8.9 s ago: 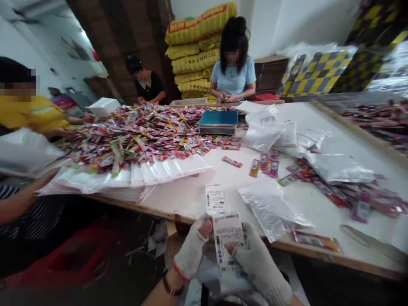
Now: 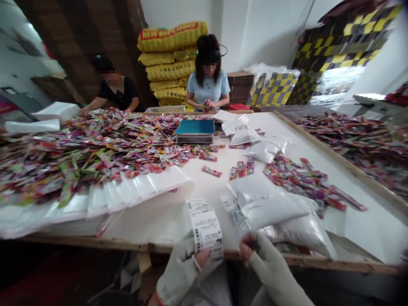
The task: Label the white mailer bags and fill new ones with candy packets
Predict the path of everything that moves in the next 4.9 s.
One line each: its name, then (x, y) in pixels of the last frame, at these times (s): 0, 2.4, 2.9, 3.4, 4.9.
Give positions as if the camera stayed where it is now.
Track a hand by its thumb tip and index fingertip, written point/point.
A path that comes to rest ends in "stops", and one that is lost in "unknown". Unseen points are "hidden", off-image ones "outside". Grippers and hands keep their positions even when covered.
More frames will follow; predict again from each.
strip of shipping labels: (205, 229) (192, 212) (197, 211) (202, 211) (202, 211)
filled white mailer bag: (239, 217) (239, 217) (239, 217) (258, 223) hidden
filled white mailer bag: (277, 208) (277, 208) (277, 208) (283, 190) hidden
filled white mailer bag: (252, 186) (252, 186) (243, 170) (272, 174) hidden
left hand: (212, 249)/(216, 240) (182, 217)/(180, 219) unknown
right hand: (241, 242)/(244, 245) (262, 179)/(262, 158) (242, 173)/(242, 166) (276, 173)/(274, 173) unknown

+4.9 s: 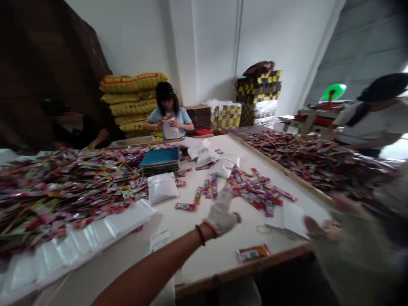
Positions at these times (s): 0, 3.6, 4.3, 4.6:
filled white mailer bag: hidden (235, 197) (246, 235) (246, 235)
filled white mailer bag: hidden (202, 155) (223, 195) (221, 180)
left hand: (263, 224)/(257, 200) (221, 203)/(222, 192) (163, 178)/(162, 180) unknown

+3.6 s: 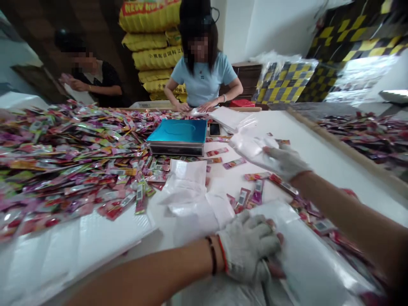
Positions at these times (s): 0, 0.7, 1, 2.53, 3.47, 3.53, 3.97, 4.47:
filled white mailer bag: (312, 259) outside stops
filled white mailer bag: (254, 146) (290, 253) (303, 229) (285, 262) (286, 273) stops
filled white mailer bag: (187, 177) (181, 167) hidden (211, 220) stops
left hand: (292, 291)/(288, 246) (171, 171)/(170, 174) unknown
right hand: (265, 147)/(266, 142) (307, 228)/(302, 212) (266, 240)/(266, 209) (244, 223)/(245, 199) unknown

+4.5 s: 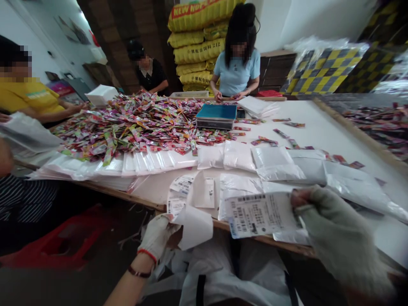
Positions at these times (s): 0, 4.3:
strip of shipping labels: (186, 212) (212, 219)
printed shipping label: (261, 214) (235, 190)
right hand: (293, 200)/(292, 201) (220, 219)/(221, 220)

